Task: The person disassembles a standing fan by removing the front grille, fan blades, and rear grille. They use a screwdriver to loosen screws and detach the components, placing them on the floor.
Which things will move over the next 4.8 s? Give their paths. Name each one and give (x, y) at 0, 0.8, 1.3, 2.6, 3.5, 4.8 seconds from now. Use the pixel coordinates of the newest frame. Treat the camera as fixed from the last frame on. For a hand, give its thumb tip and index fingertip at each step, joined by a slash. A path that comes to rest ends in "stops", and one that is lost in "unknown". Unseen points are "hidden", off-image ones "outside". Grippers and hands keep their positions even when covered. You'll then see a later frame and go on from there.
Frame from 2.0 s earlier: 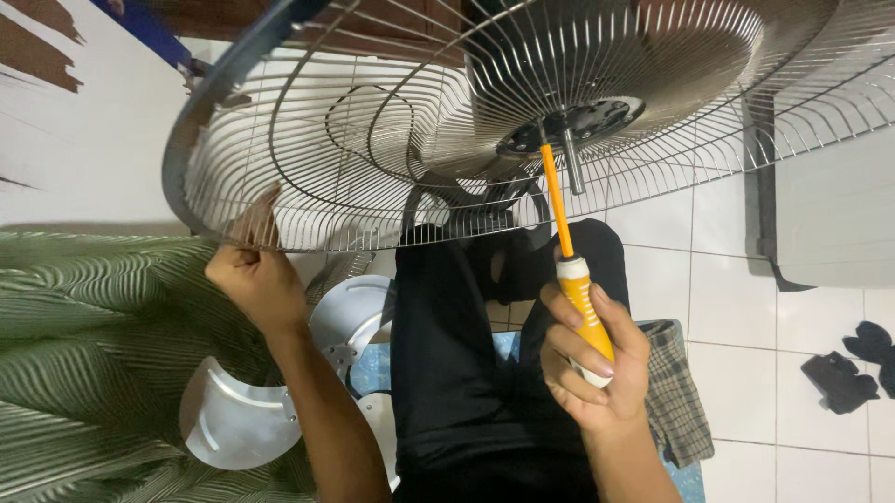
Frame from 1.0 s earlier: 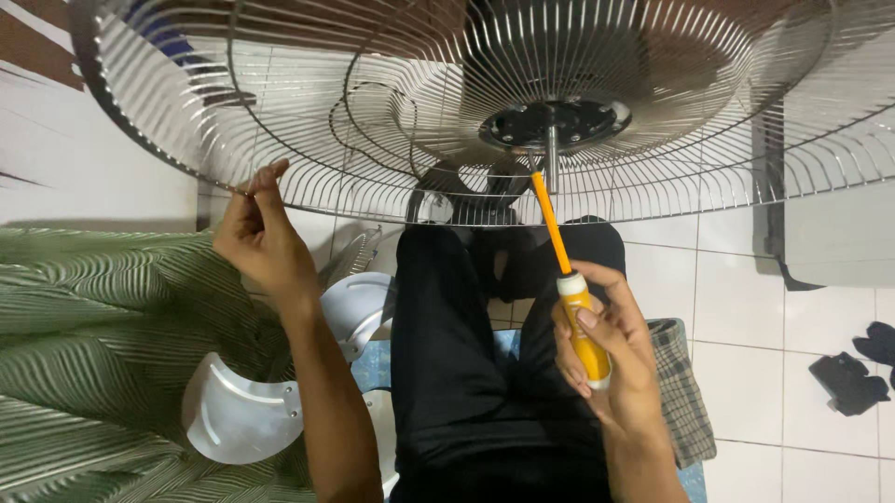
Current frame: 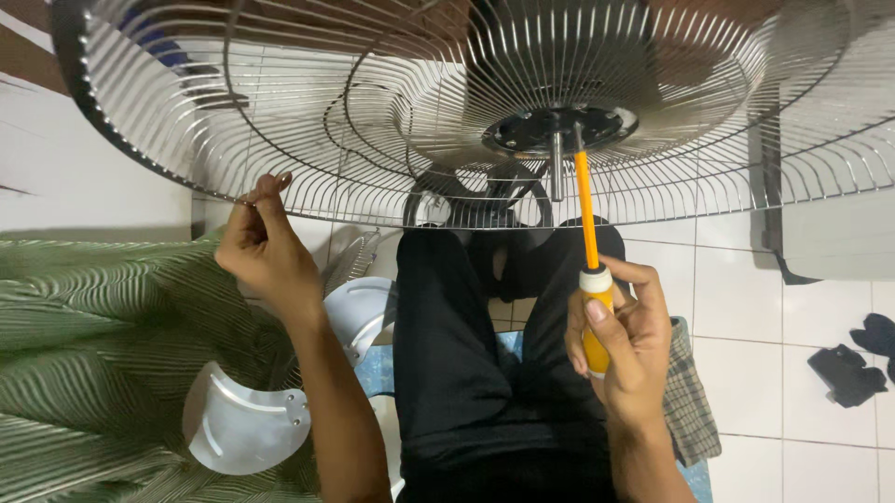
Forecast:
yellow and white screwdriver: (593, 270) (599, 257) (597, 254) (592, 248) (609, 252) (601, 239)
small metal screw: (578, 126) (578, 126) (578, 126) (578, 126) (585, 106) (580, 99)
left hand: (262, 181)/(279, 174) (283, 212)/(293, 202) (282, 214)/(291, 204) (536, 263)/(545, 263) (615, 238)/(612, 238) (603, 212)/(618, 221)
right hand: (596, 305)/(600, 268) (601, 290)/(606, 255) (599, 284)/(603, 252) (608, 292)/(607, 264) (609, 365)/(625, 323) (626, 331)/(604, 289)

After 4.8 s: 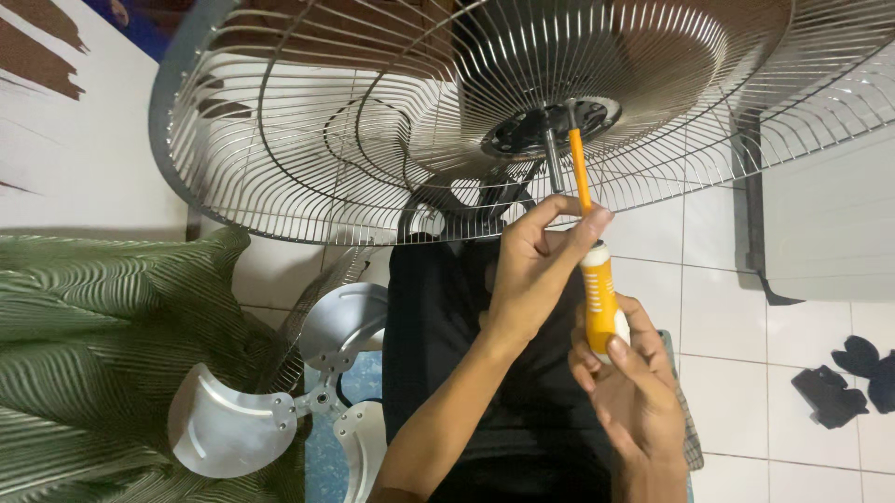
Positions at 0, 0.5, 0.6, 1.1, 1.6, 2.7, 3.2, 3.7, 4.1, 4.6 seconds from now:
yellow and white screwdriver: (592, 245) (590, 244) (591, 246) (585, 244) (575, 244) (577, 234) (578, 237) (576, 239) (573, 238) (582, 240)
left hand: (593, 217)/(608, 227) (595, 212)/(618, 215) (599, 218)/(602, 216) (586, 212)/(589, 222) (576, 209)/(587, 221) (569, 207)/(591, 231) (576, 206)/(595, 224) (568, 195)/(585, 217) (575, 196)/(596, 216) (579, 189)/(604, 206)
right hand: (616, 334)/(595, 294) (634, 325)/(587, 304) (625, 331)/(593, 309) (619, 329)/(589, 297) (610, 325)/(570, 301) (620, 325)/(573, 296) (627, 331)/(573, 302) (616, 329)/(572, 306) (622, 320)/(573, 298) (633, 319)/(572, 298)

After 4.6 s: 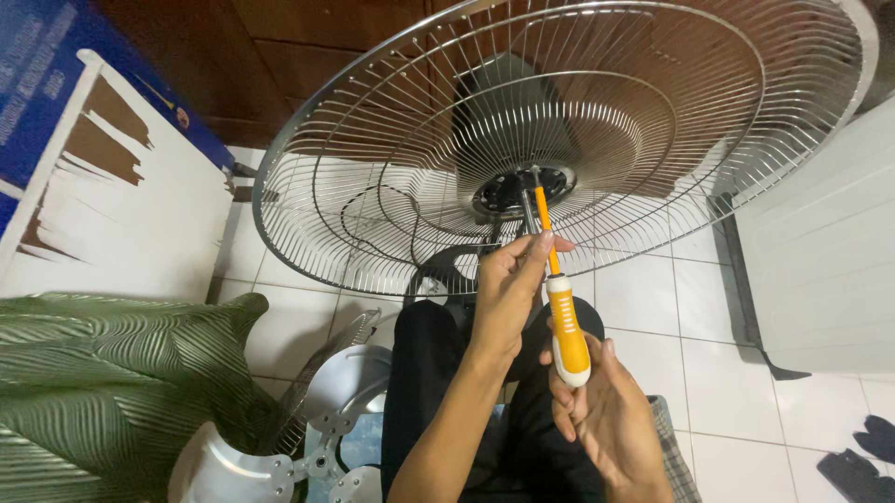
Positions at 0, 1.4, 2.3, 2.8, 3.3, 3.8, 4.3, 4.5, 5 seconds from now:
yellow and white screwdriver: (557, 277) (547, 277) (495, 308) stops
left hand: (549, 235)/(571, 249) (540, 227)/(561, 237) (478, 262)/(499, 285) (482, 270)/(501, 289) stops
right hand: (605, 343)/(555, 330) (562, 353)/(561, 327) (545, 205)/(563, 192) (531, 167)/(543, 165) (534, 173)/(547, 173) (534, 170)/(550, 165) (532, 170)/(545, 166) (528, 171)/(544, 166) (534, 167)/(547, 168)

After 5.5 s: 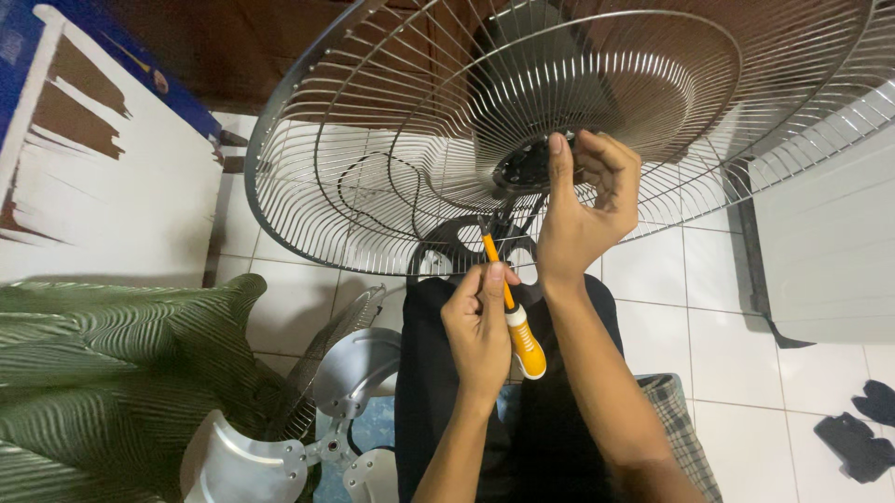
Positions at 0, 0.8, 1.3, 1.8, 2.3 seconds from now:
right hand: (559, 144)/(580, 140) (560, 142)/(581, 138) (560, 142)/(590, 141) (562, 144)/(600, 136) (564, 141)/(576, 137)

